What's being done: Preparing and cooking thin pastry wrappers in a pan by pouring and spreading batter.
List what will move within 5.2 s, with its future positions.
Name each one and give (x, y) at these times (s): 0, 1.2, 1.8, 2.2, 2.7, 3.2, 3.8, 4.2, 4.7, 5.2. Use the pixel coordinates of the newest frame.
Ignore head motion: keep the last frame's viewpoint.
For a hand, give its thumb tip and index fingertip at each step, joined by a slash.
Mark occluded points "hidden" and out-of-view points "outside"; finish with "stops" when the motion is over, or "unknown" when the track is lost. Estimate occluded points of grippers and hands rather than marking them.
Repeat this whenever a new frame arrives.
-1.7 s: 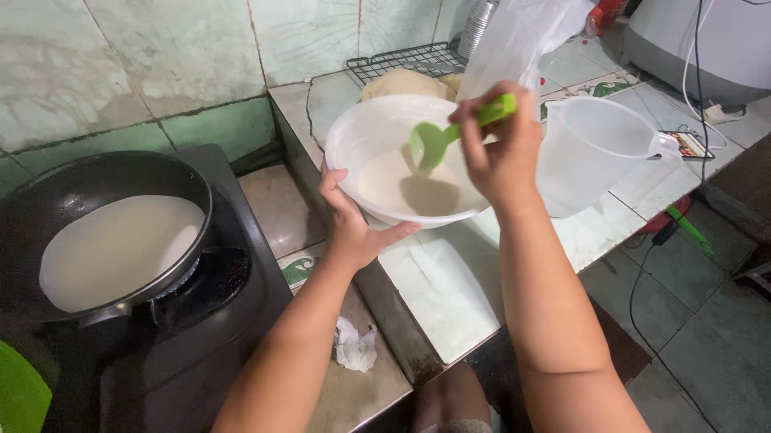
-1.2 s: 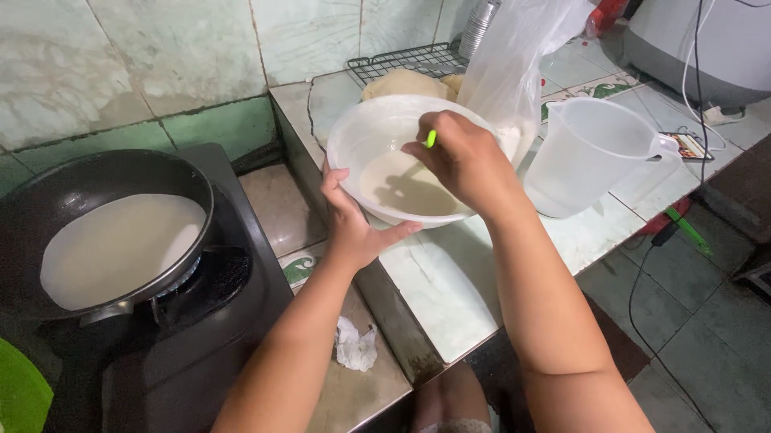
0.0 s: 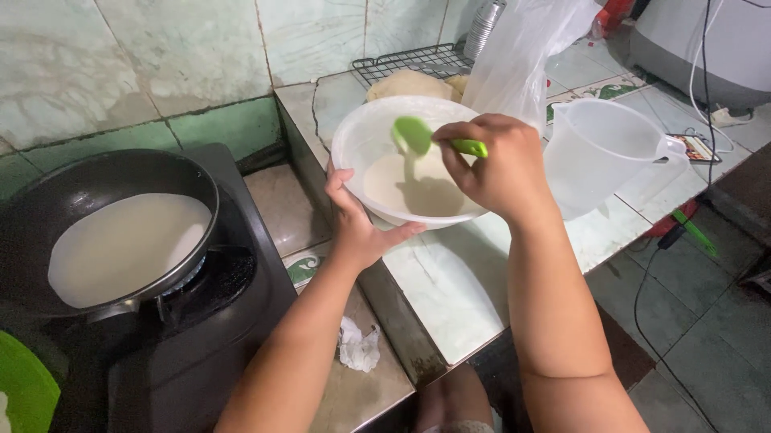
green plastic ladle: (440, 140) (444, 164) (434, 145) (426, 166) (468, 142) (422, 156) (456, 155) (437, 138) (446, 165) (444, 132)
left hand: (422, 222)/(353, 170) (418, 222)/(352, 169) (420, 219)/(351, 168) (418, 221)/(350, 169) (422, 220)/(351, 170) (421, 220)/(351, 170) (409, 218)/(344, 153) (418, 226)/(354, 174) (377, 193)/(339, 158) (413, 217)/(358, 182)
right hand: (444, 148)/(439, 140) (465, 159)/(456, 150) (437, 153)/(429, 141) (439, 170)/(431, 162) (466, 138)/(470, 136) (422, 167)/(420, 159) (467, 139)/(464, 143) (440, 132)/(443, 131) (463, 152)/(461, 156) (449, 124)/(452, 126)

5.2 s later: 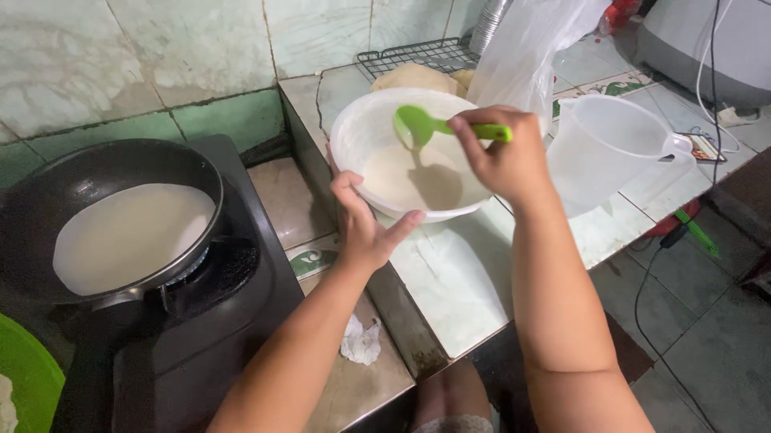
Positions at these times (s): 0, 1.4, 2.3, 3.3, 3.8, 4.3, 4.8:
green plastic ladle: (451, 127) (438, 161) (433, 156) (442, 161) (455, 132) (437, 165) (449, 132)
left hand: (418, 214)/(363, 177) (383, 196)/(341, 154) (400, 221)/(343, 155) (394, 225)/(345, 159) (403, 231)/(349, 177) (383, 198)/(343, 162) (414, 223)/(351, 182)
right hand: (456, 120)/(459, 121) (452, 156)/(451, 157) (450, 147)/(449, 149) (455, 154)/(457, 157) (464, 126)/(467, 128) (451, 159)/(451, 162) (455, 126)/(459, 125)

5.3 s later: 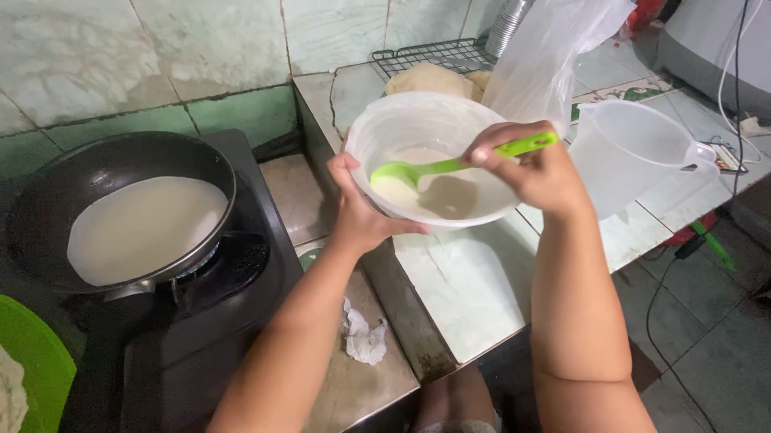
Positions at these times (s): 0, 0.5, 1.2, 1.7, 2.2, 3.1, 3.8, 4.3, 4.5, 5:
green plastic ladle: (460, 162) (518, 145) (514, 150) (473, 150) (486, 137) (469, 140) (469, 140) (451, 147) (460, 145) (460, 143)
right hand: (473, 157)/(471, 160) (551, 83)/(531, 129) (537, 91)/(525, 133) (491, 109)/(483, 137) (501, 99)/(494, 129) (475, 118)/(477, 131) (470, 125)/(474, 134) (459, 142)/(460, 141) (463, 147)/(466, 149) (466, 147)/(470, 139)

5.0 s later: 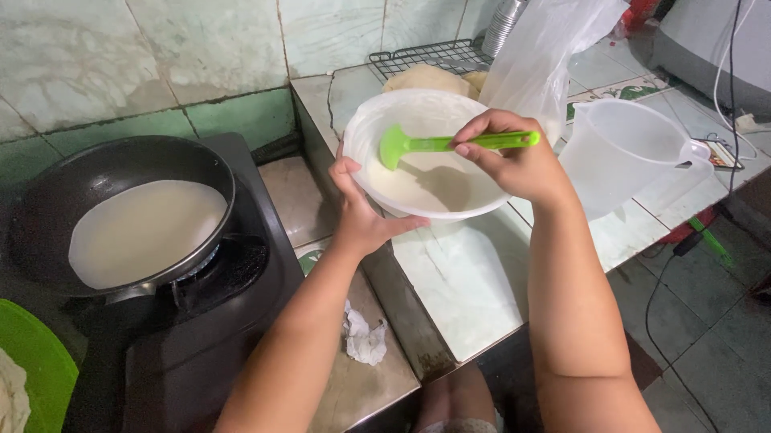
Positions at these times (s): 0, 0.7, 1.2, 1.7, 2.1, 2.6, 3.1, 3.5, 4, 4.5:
green plastic ladle: (454, 143) (491, 143) (499, 148) (446, 153) (429, 153) (504, 159) (472, 140) (498, 141) (472, 152) (491, 121)
right hand: (460, 147)/(463, 139) (482, 146)/(498, 143) (503, 111)/(501, 132) (409, 159)/(442, 154) (418, 160)/(428, 148) (544, 106)/(532, 124) (507, 100)/(492, 124) (505, 101)/(495, 128) (505, 97)/(491, 133) (554, 89)/(516, 121)

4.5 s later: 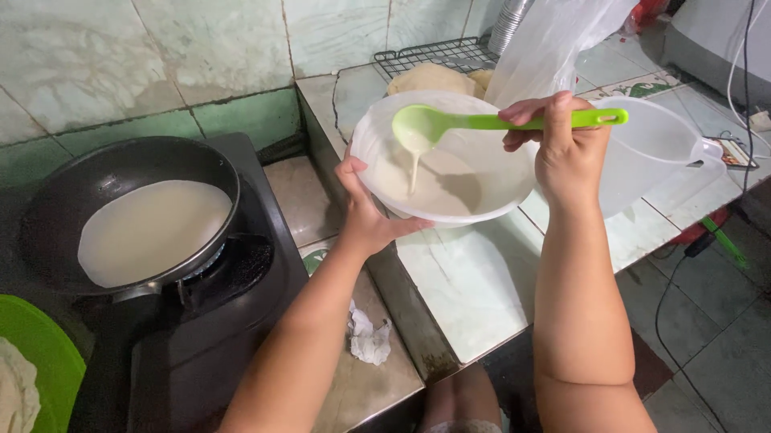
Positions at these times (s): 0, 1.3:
green plastic ladle: (500, 121) (498, 144)
right hand: (565, 89)/(525, 121) (527, 93)/(513, 135)

